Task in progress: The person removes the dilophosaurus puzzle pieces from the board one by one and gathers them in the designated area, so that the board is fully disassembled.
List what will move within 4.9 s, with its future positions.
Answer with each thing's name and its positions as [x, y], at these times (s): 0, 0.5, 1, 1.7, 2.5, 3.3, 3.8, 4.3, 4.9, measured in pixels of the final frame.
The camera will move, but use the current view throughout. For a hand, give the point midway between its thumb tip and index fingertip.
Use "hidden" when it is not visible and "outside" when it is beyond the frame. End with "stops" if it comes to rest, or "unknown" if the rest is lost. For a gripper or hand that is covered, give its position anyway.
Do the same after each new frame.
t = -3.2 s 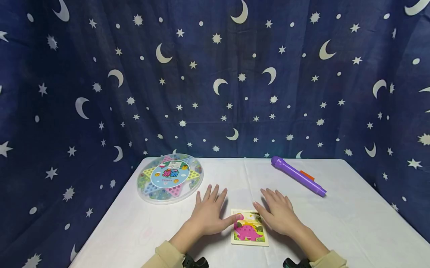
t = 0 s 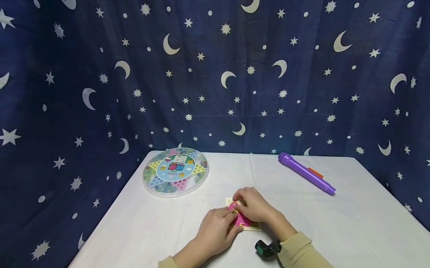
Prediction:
wooden dinosaur puzzle board: [243, 215] [243, 215] [243, 215] [243, 215] [243, 214] [241, 212] [228, 209] stops
pink dinosaur head puzzle piece: [232, 205] [232, 205] [232, 205] [234, 204] [234, 202] [250, 196] [260, 194] [259, 194] [255, 195]
left hand: [242, 223] [242, 222] [242, 222] [242, 222] [243, 222] [240, 221] [226, 217] stops
right hand: [236, 205] [236, 205] [235, 205] [235, 203] [237, 203] [251, 193] [262, 192] [259, 190] [256, 192]

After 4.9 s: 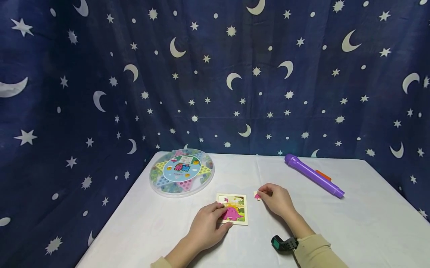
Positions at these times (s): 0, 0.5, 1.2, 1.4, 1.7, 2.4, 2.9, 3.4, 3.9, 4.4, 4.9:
right hand: [261, 193] [262, 191] [244, 196] [240, 197] [237, 198] [234, 201] stops

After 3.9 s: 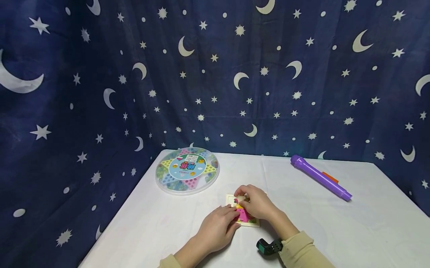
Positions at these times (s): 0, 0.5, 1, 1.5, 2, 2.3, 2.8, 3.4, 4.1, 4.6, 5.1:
cream puzzle piece with pink spot: [238, 200] [239, 200] [239, 201] [238, 201] [242, 198] [255, 196] [276, 194] [278, 196] stops
right hand: [239, 201] [240, 201] [240, 202] [240, 203] [243, 202] [255, 198] [278, 194] [283, 193] stops

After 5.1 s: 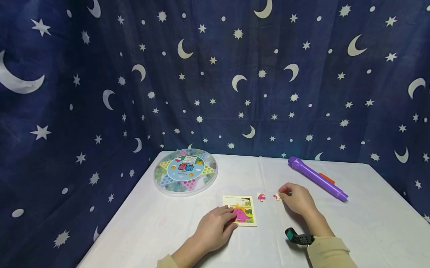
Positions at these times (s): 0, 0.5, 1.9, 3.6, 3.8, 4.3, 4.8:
right hand: [281, 196] [273, 192] [248, 204] [249, 204] [249, 204] [251, 208] [252, 202]

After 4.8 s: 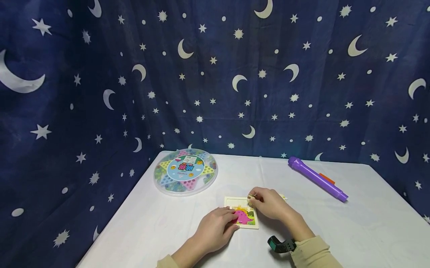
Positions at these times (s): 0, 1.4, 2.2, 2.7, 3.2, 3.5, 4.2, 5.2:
green and cream corner puzzle piece: [252, 199] [286, 194] [296, 199] stops
right hand: [252, 202] [288, 190] [300, 197] [303, 197] [293, 191] [280, 191] [250, 195] [235, 206]

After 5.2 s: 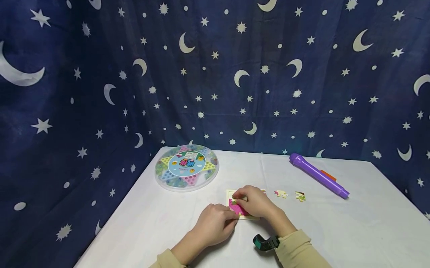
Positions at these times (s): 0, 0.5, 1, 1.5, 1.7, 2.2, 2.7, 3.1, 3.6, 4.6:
pink dinosaur neck puzzle piece: [232, 203] [232, 203] [233, 202] [233, 201] [233, 202] [241, 199] [253, 203] [263, 200] [263, 203] [263, 204]
left hand: [238, 223] [239, 222] [239, 221] [239, 221] [239, 222] [236, 220] [232, 216] [232, 215] [232, 217] [234, 221]
right hand: [236, 202] [234, 203] [236, 202] [236, 202] [235, 202] [243, 199] [258, 202] [267, 199] [268, 203] [261, 201]

